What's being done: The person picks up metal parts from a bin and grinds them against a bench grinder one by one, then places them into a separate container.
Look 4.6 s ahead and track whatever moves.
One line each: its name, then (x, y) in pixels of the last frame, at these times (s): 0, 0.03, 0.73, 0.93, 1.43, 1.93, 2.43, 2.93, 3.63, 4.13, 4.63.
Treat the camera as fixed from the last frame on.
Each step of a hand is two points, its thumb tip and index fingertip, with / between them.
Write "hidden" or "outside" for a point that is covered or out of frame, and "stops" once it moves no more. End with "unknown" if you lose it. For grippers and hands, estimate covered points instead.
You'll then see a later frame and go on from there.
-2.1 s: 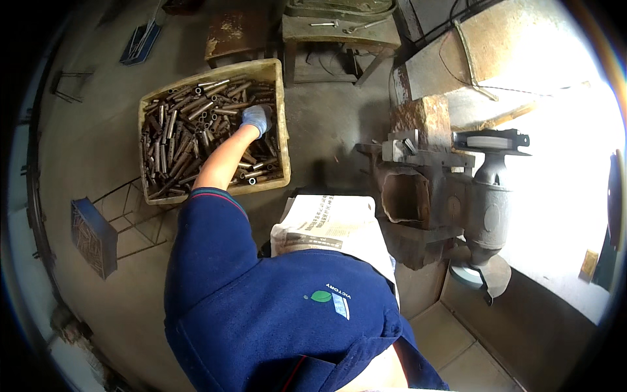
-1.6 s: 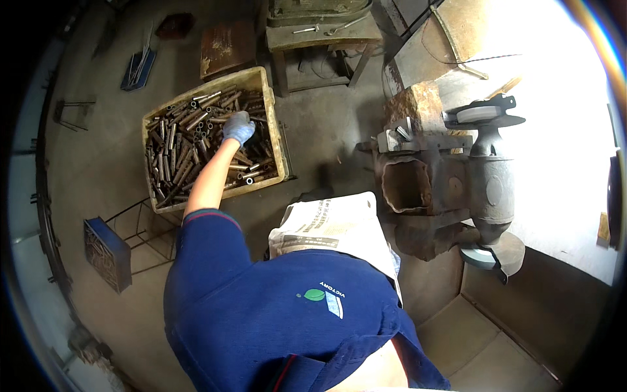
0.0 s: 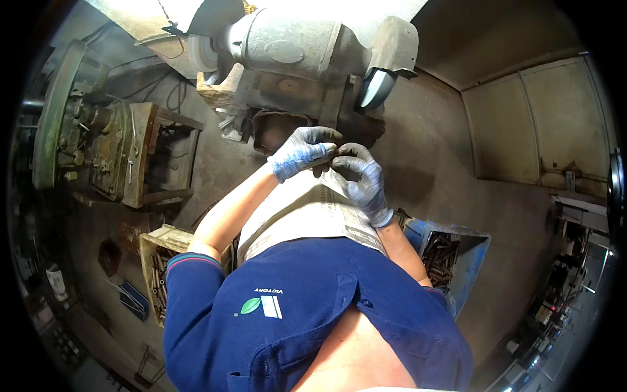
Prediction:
rusty metal tube with holes: (325, 159) (327, 158) (356, 136) (362, 131) (369, 120) (363, 114) (363, 116) (351, 111) (352, 123) (357, 126) (374, 118)
left hand: (335, 146)/(339, 138) (335, 146)/(340, 138) (333, 135)/(335, 131) (340, 129)/(343, 125) (355, 116)/(358, 116) (352, 110)/(354, 109) (352, 110)/(356, 111) (340, 105)/(342, 106) (329, 120)/(333, 114) (338, 121)/(340, 119) (356, 110)/(359, 111)
right hand: (334, 176)/(337, 161) (335, 175)/(338, 162) (370, 155)/(369, 145) (376, 151)/(373, 141) (379, 140)/(381, 131) (376, 130)/(376, 124) (378, 129)/(375, 124) (366, 125)/(364, 120) (357, 159)/(368, 136) (363, 159)/(369, 141) (386, 132)/(379, 130)

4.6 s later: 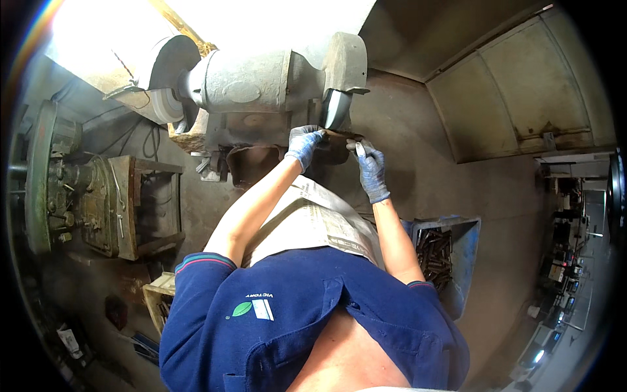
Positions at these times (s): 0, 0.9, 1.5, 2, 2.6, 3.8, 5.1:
rusty metal tube with holes: (342, 135) (313, 142) (328, 157) (330, 143) (326, 133) (319, 133) (337, 148)
left hand: (324, 131)/(327, 132) (295, 142)/(297, 138) (307, 146)/(309, 149) (312, 142)/(314, 141) (314, 130)/(317, 132) (303, 132)/(305, 131) (320, 146)/(323, 148)
right hand: (356, 147)/(349, 146) (329, 165)/(328, 151) (336, 195)/(342, 169) (348, 162)/(344, 153) (338, 149)/(335, 144) (335, 152)/(332, 143) (350, 169)/(351, 158)

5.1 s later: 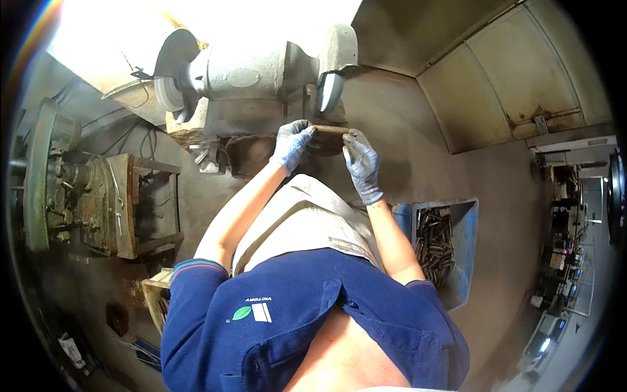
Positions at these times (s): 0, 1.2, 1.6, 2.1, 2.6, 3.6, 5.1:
rusty metal tube with holes: (331, 129) (312, 113) (334, 133) (429, 206) hidden hidden hidden
left hand: (314, 129)/(317, 130) (295, 110)/(298, 110) (310, 129)/(313, 125) (302, 148)/(303, 149) (271, 162)/(273, 160) (179, 310)/(177, 309) (182, 291)/(185, 292)
right hand: (344, 149)/(345, 138) (324, 128)/(323, 120) (336, 176)/(351, 146) (416, 225)/(429, 215) (362, 202)/(369, 191) (287, 194)/(284, 189) (298, 193)/(294, 189)

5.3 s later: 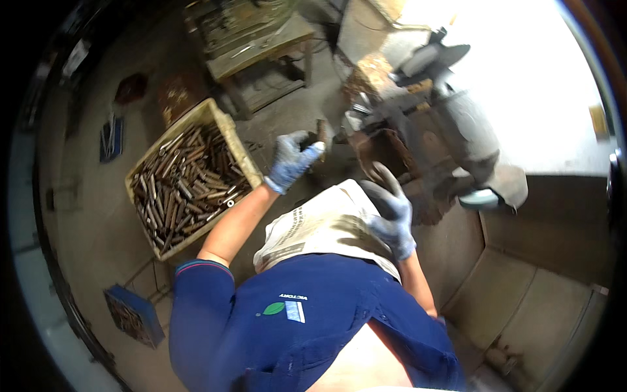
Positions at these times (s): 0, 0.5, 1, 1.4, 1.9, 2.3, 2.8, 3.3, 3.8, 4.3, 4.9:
rusty metal tube with holes: (321, 139) (420, 176) (429, 197) (432, 214) (446, 218) (452, 212) (456, 212) (450, 200) (452, 209) (449, 192) (458, 211)
left hand: (322, 145)/(318, 149) (415, 186)/(414, 185) (426, 189)/(424, 203) (429, 208)/(422, 217) (436, 205)/(437, 203) (445, 199)/(445, 200) (450, 201)/(451, 203) (445, 190)/(445, 192) (448, 197)/(448, 200) (440, 181)/(440, 182) (452, 194)/(448, 196)
right hand: (368, 214)/(369, 186) (389, 213)/(405, 196) (432, 226)/(444, 214) (440, 227)/(439, 224) (446, 237)/(447, 232) (450, 231)/(453, 224) (453, 229)/(458, 224) (446, 217)/(452, 213) (450, 224)/(453, 221) (446, 211)/(452, 206) (446, 233)/(459, 225)

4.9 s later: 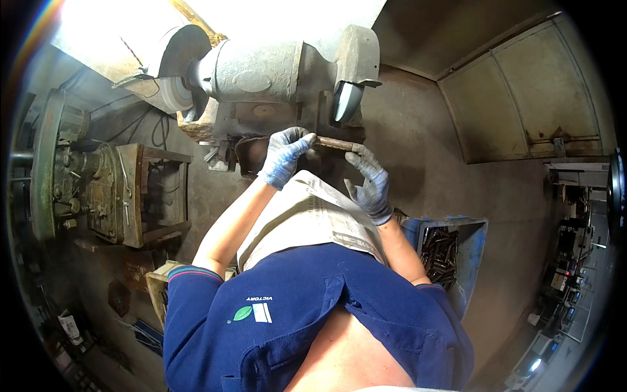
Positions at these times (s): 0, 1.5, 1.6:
rusty metal tube with holes: (334, 143) (330, 126) (332, 127)
left hand: (313, 138)/(314, 142) (316, 123)/(319, 125) (319, 124)/(322, 125)
right hand: (343, 177)/(348, 154) (345, 138)/(344, 135) (348, 138)/(347, 135)

